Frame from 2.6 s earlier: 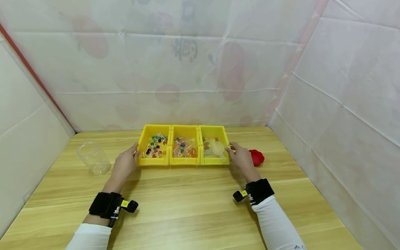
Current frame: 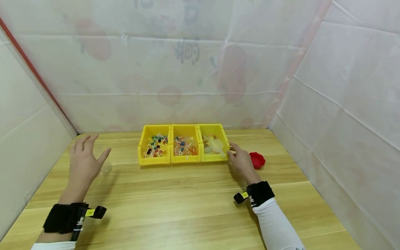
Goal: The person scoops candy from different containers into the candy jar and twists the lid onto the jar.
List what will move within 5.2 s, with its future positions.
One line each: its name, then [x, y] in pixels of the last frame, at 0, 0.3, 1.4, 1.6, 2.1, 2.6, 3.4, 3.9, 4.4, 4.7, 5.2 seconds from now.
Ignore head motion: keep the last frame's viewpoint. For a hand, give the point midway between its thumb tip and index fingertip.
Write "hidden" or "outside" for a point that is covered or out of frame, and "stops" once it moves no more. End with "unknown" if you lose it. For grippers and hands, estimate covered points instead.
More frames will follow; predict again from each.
clear plastic jar: [102, 165] [97, 160] [127, 168] [130, 173] [147, 180] [164, 190] [158, 194] stops
left hand: [101, 143] [94, 149] [125, 162] [130, 165] [147, 173] [166, 184] [155, 188] [146, 166] [139, 149] stops
right hand: [232, 147] [231, 148] [231, 148] [231, 148] [231, 148] [232, 150] [232, 154] [231, 147] [224, 149] [223, 152] [222, 153]

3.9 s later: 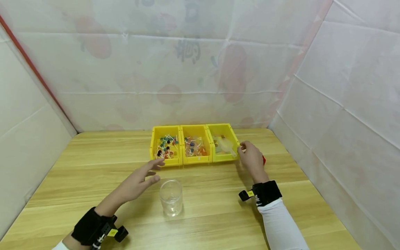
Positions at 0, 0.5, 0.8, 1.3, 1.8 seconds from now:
left hand: [164, 169] [152, 151] stops
right hand: [243, 147] [235, 149] [234, 151] [233, 153] [236, 148]

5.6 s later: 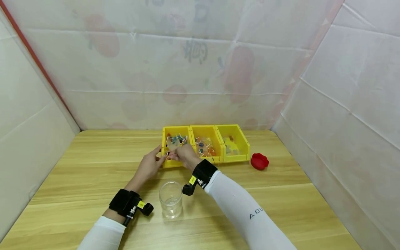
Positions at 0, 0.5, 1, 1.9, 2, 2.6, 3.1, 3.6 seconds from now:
translucent plastic scoop: [173, 148] [175, 146] [175, 144] [175, 142] [175, 141] [177, 144] [181, 144] [186, 145]
bunch of blue and red lollipops: hidden hidden [174, 139] [174, 139] [174, 139] [176, 142] [180, 144] [184, 144]
right hand: [175, 151] [177, 151] [177, 152] [180, 153] [180, 153] [183, 154] [192, 154] [201, 153]

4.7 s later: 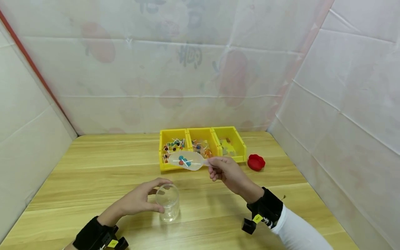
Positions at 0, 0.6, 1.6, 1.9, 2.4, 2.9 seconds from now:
translucent plastic scoop: [187, 161] [185, 178] [187, 182] [186, 183] [186, 185] [189, 187]
bunch of blue and red lollipops: [184, 161] [183, 180] [183, 186] [166, 197] [170, 210] [171, 210]
right hand: [209, 164] [209, 175] [209, 177] [207, 176] [208, 179] [211, 181]

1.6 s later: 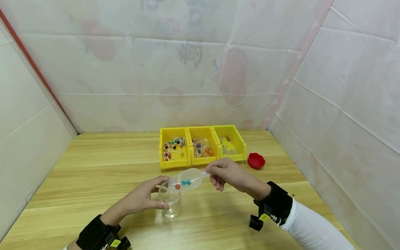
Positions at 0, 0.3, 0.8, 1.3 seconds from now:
bunch of blue and red lollipops: [183, 184] [166, 195] [170, 208] [171, 208]

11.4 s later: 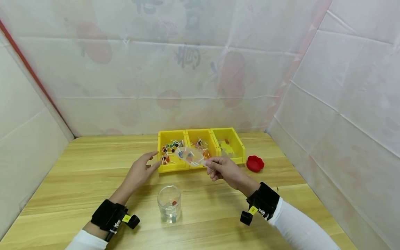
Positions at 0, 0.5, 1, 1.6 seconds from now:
translucent plastic scoop: [191, 156] [190, 162] [190, 168] [190, 183]
bunch of wrapped pastel lollipops: [188, 156] [188, 162] [187, 168] [187, 183]
left hand: [160, 159] [163, 170] [165, 180] [174, 201]
right hand: [208, 166] [210, 172] [212, 177] [216, 187]

